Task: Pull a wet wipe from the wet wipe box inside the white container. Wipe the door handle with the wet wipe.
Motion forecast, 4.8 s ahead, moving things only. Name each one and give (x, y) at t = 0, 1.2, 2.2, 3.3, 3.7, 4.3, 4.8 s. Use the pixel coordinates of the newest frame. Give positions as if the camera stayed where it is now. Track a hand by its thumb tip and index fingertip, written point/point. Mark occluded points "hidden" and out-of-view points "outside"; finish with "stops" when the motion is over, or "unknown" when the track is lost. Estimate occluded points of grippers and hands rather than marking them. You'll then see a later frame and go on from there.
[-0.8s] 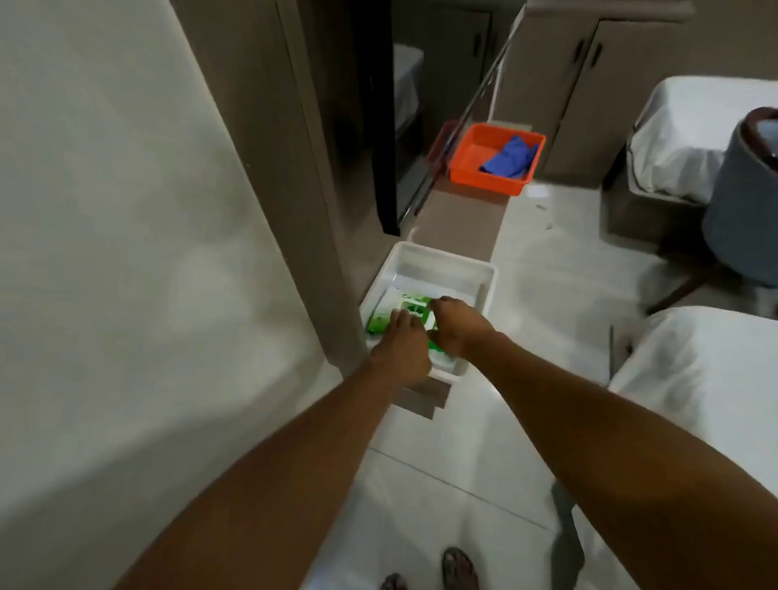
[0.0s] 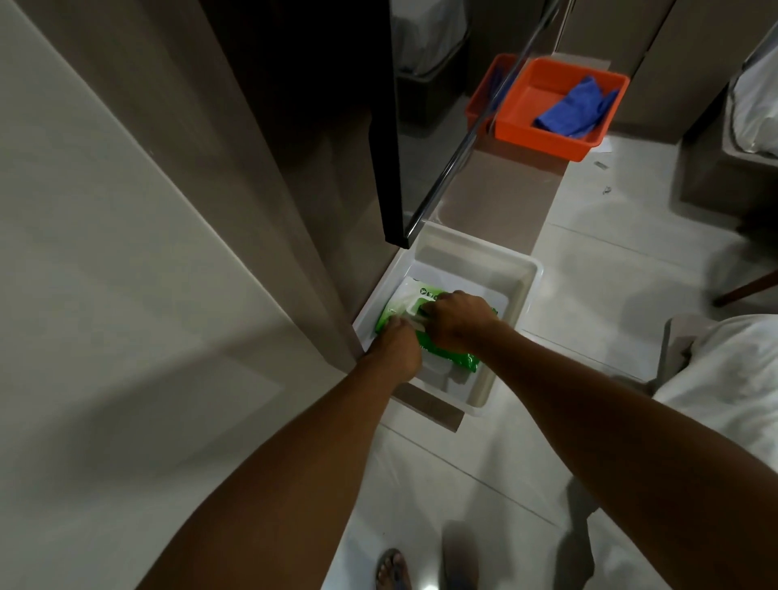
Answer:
white wet wipe: hidden (433, 303) (310, 465) hidden hidden hidden hidden
left hand: (409, 346)/(401, 322) (413, 356)/(399, 321) (300, 499)/(292, 451) unknown
right hand: (425, 320)/(429, 319) (448, 291)/(449, 296) (303, 465)/(316, 417) unknown

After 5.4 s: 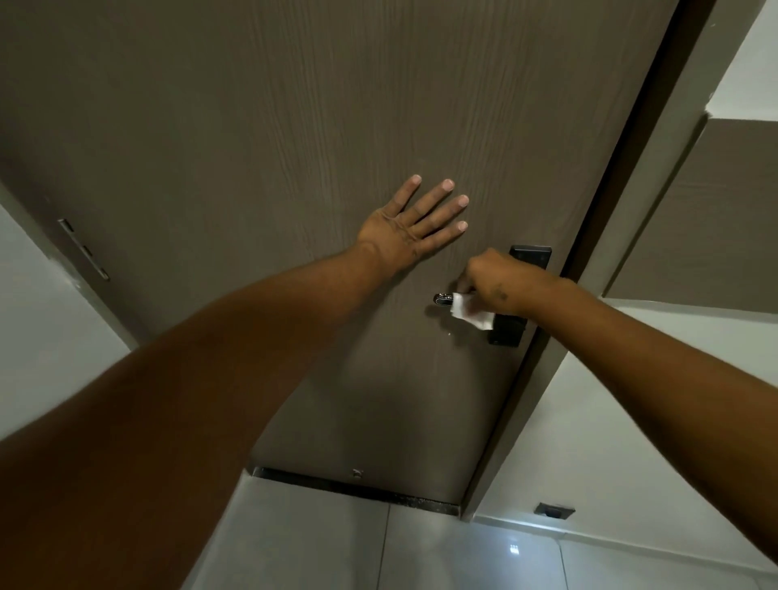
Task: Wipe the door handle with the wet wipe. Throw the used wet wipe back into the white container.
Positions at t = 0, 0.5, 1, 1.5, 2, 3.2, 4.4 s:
white wet wipe: (470, 311) (473, 310) (502, 305) (503, 296) (502, 306) (448, 306) outside
left hand: (390, 232)/(465, 219) (392, 237)/(461, 216) (385, 233)/(462, 216) (384, 240)/(460, 215) (385, 239)/(460, 215) (405, 312)/(462, 229) outside
right hand: (466, 310)/(462, 302) (485, 313)/(481, 299) (504, 315)/(512, 303) (503, 300)/(507, 293) (491, 312)/(494, 310) (444, 310)/(443, 316) outside

